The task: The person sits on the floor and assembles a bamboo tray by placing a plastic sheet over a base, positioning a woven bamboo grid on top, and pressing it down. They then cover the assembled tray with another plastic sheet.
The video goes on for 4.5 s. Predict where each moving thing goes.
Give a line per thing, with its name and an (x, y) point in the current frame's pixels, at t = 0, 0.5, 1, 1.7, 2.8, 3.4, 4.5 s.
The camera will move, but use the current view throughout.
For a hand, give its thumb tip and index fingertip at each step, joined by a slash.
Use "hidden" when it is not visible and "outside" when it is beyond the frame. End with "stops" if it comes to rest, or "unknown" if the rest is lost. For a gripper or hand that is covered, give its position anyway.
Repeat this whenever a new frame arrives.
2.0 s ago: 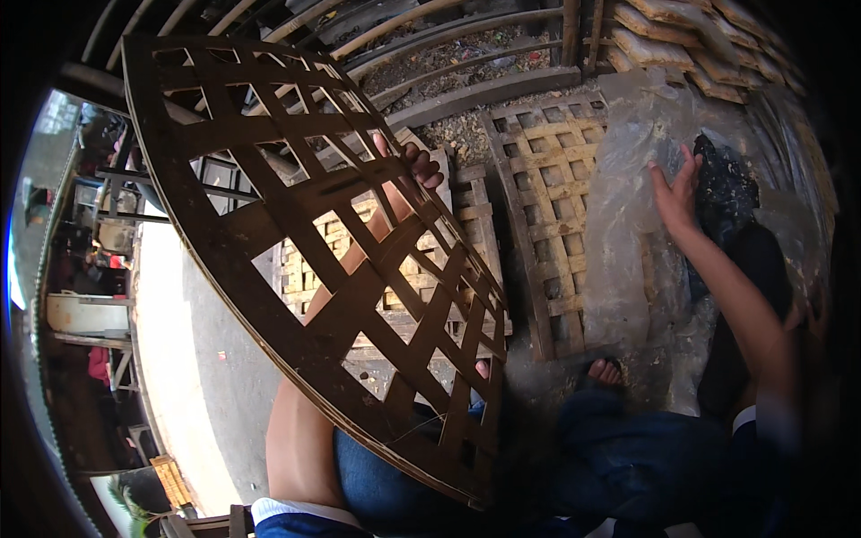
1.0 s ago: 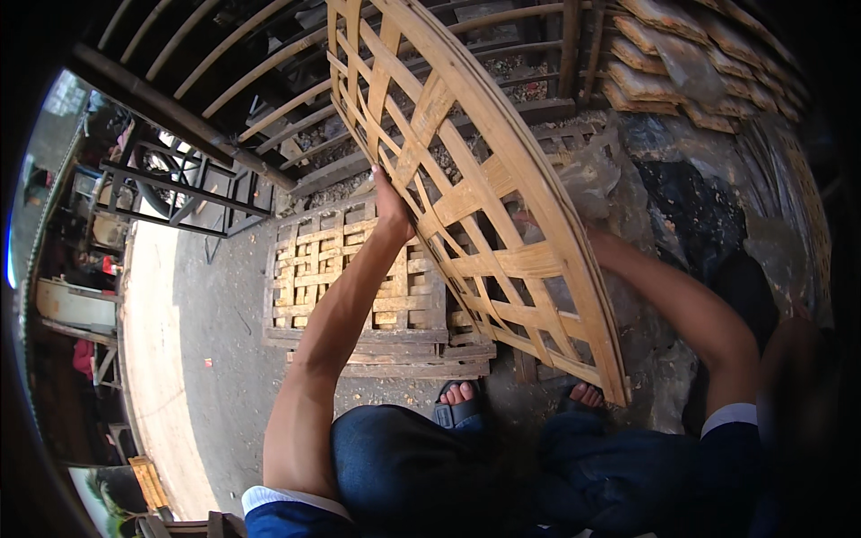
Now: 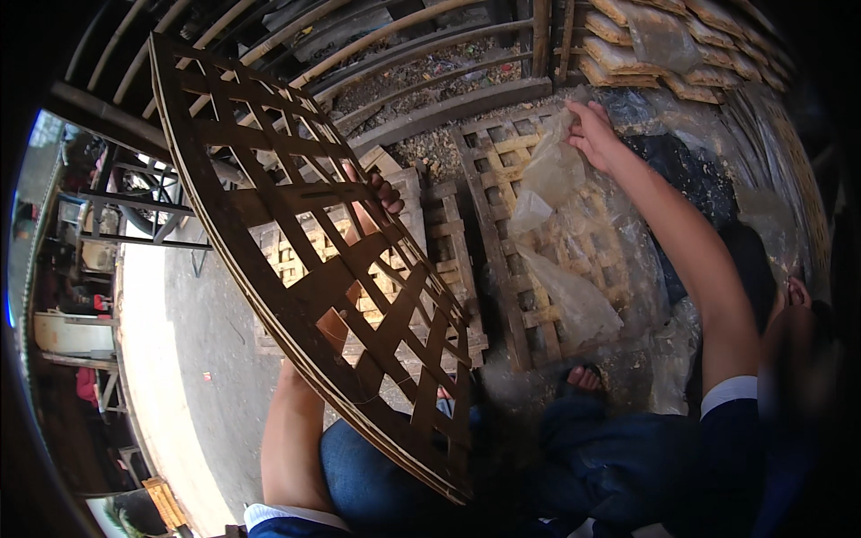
woven bamboo grid: (323, 262) (302, 275) (298, 271) (304, 274) (370, 225) (393, 193) (354, 274)
translucent plastic sheet: (576, 229) (569, 215) (566, 208) (554, 199) (543, 206) stops
left hand: (338, 167)/(373, 185) (322, 176)/(354, 193) (322, 176)/(353, 195) (315, 165)/(350, 182) (304, 195)/(338, 177) (315, 176)/(354, 161) (391, 111)/(442, 122)
right hand: (567, 101)/(578, 104) (545, 143)/(548, 142) (534, 157)/(559, 145) (505, 206)/(516, 201) (446, 242)/(423, 246) (440, 261)/(405, 231) (456, 369)/(429, 348)

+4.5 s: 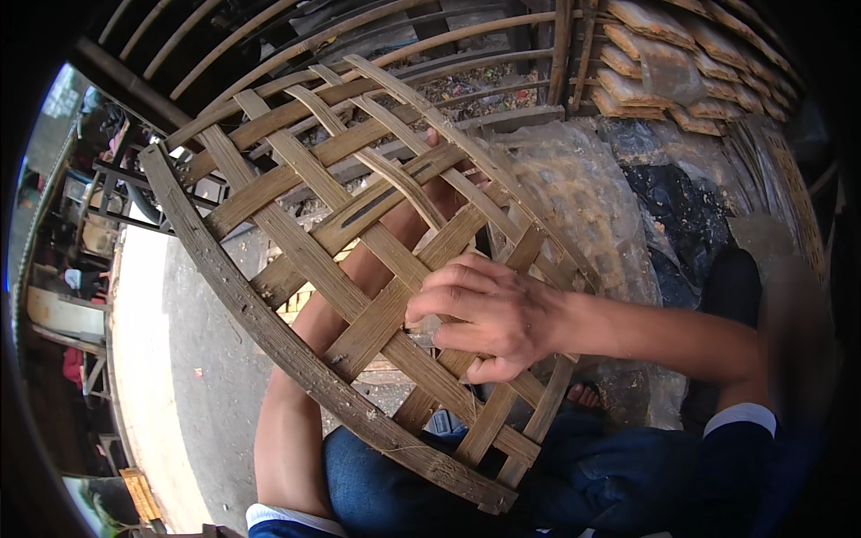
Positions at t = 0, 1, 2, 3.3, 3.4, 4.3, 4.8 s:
woven bamboo grid: (383, 269) (512, 228) (571, 217) (609, 221) (598, 231) (582, 242) (579, 219)
translucent plastic sheet: (585, 215) (585, 215) (585, 215) (555, 256) (554, 257) (551, 254) (538, 254)
left hand: (430, 126)/(472, 143) (455, 183)/(471, 187) (503, 219)/(492, 203) (511, 280)/(487, 255) (506, 270)/(484, 248) (499, 261)/(484, 244) (484, 203)/(478, 190)
right hand: (473, 364)/(452, 340) (529, 297)/(507, 198) (583, 291)/(580, 214) (633, 298)/(619, 235) (630, 309)/(612, 247) (603, 306)/(579, 250) (610, 291)/(583, 231)

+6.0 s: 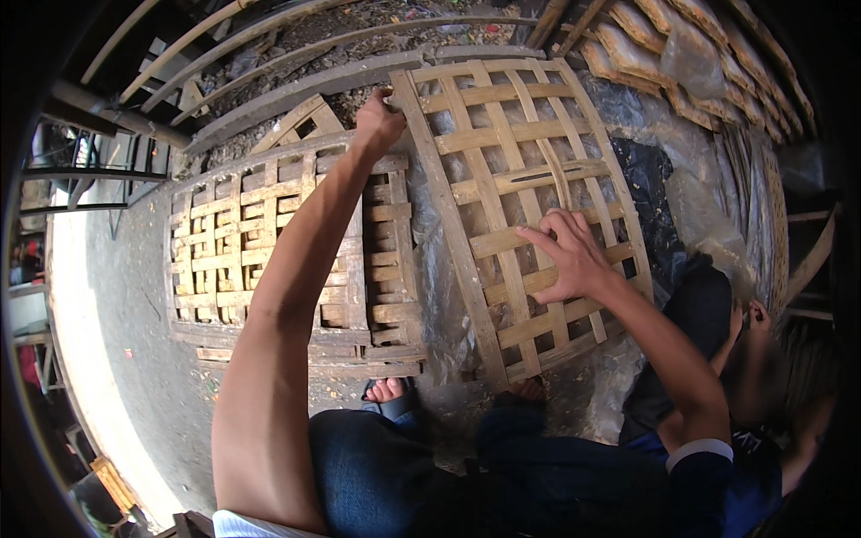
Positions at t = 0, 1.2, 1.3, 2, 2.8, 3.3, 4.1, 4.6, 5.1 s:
woven bamboo grid: (525, 204) (517, 219) (522, 219) (503, 236) (513, 226) (501, 219) (512, 216) (500, 209) (500, 214)
translucent plastic sheet: (495, 222) (484, 228) (485, 232) (491, 243) (494, 232) (484, 221) stops
left hand: (407, 112)/(389, 94) (428, 259)/(443, 215) (432, 279)/(450, 234) (425, 319)/(439, 281) (417, 320)/(411, 301) (390, 125)/(383, 128) (395, 135)/(379, 128) (393, 144)/(382, 124) (403, 141)/(384, 132)
right hand: (542, 292)/(522, 229) (521, 278)/(516, 209) (524, 275)/(519, 206) (506, 305)/(494, 244) (506, 290)/(494, 233) (507, 290)/(491, 234) (512, 290)/(499, 234) (504, 293)/(484, 238) (503, 288)/(485, 234)

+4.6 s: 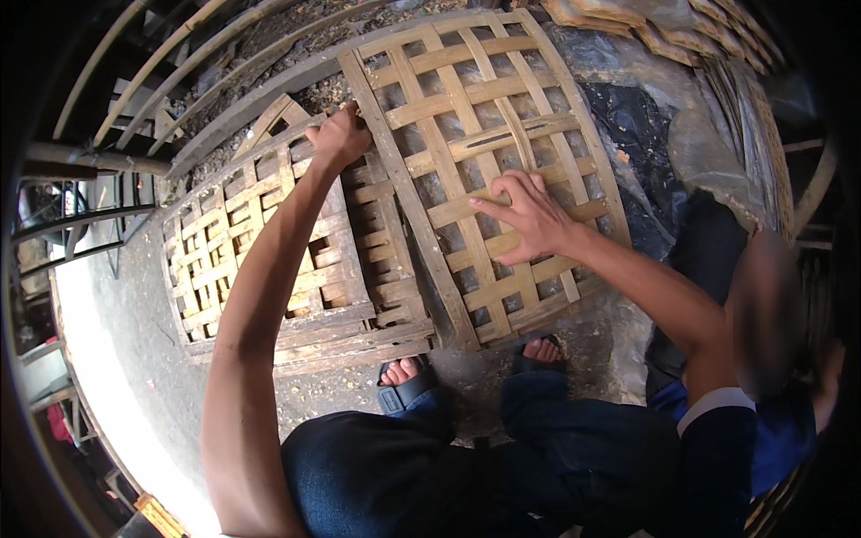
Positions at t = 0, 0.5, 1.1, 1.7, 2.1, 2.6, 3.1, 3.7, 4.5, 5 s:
woven bamboo grid: (487, 169) (488, 175) (486, 175) (496, 173) (493, 175) (495, 172) (496, 175) (500, 180) (500, 185) (505, 188)
left hand: (369, 124)/(356, 107) (378, 120)/(359, 115) (386, 128)/(364, 108) (408, 148)/(383, 104) (415, 132)/(372, 104) (405, 130)/(378, 104) (410, 148)/(394, 111) (413, 149)/(400, 114) (423, 286)/(450, 231) (421, 295)/(409, 275)
right hand: (505, 254)/(474, 201) (504, 250)/(476, 197) (494, 255)/(472, 194) (573, 150)/(588, 125) (579, 154)/(588, 133) (591, 165)/(600, 141) (585, 165)/(595, 143) (589, 169)/(598, 143) (598, 170)/(602, 178) (610, 170)/(608, 175)

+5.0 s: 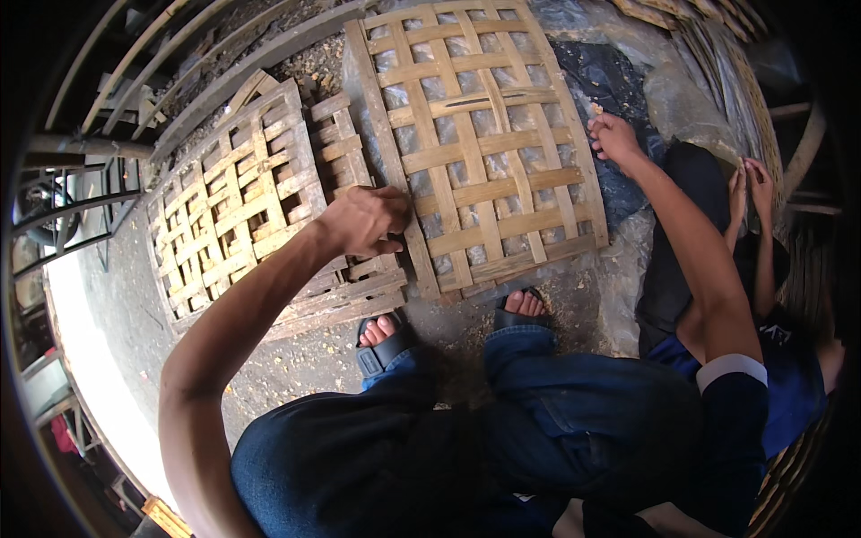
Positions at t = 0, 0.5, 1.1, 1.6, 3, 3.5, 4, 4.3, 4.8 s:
left hand: (394, 250)/(383, 231) (390, 246)/(375, 237) (397, 234)/(391, 218) (409, 211)/(399, 215) (404, 213)/(404, 221) (407, 215)/(402, 227) (411, 217)/(402, 233) (409, 224)/(401, 234) (413, 229)/(396, 242)
right hand: (587, 123)/(586, 129) (584, 133)/(578, 139) (575, 141)/(584, 136) (590, 130)/(584, 132) (589, 141)/(579, 133) stops

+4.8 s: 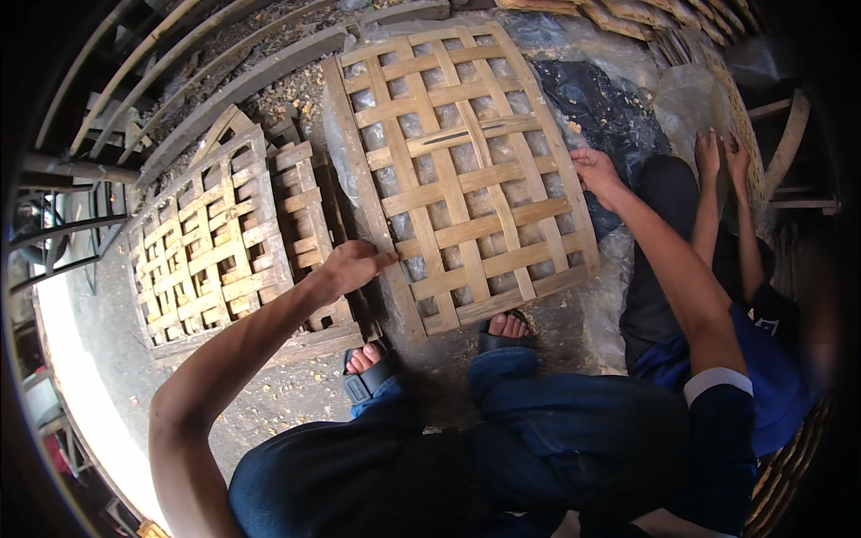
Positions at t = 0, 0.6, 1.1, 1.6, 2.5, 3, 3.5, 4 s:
left hand: (394, 258)/(377, 271) (370, 263)/(381, 254) (372, 267)/(376, 264) (378, 262)/(381, 260) (369, 237)/(366, 231) (372, 173)/(357, 170) (376, 174)/(351, 160) (370, 176)/(359, 167)
right hand: (566, 161)/(562, 159) (569, 154)/(569, 140) (466, 199)/(456, 169) (483, 185)/(457, 165) (504, 169)/(484, 137) (549, 147)/(560, 137) stops

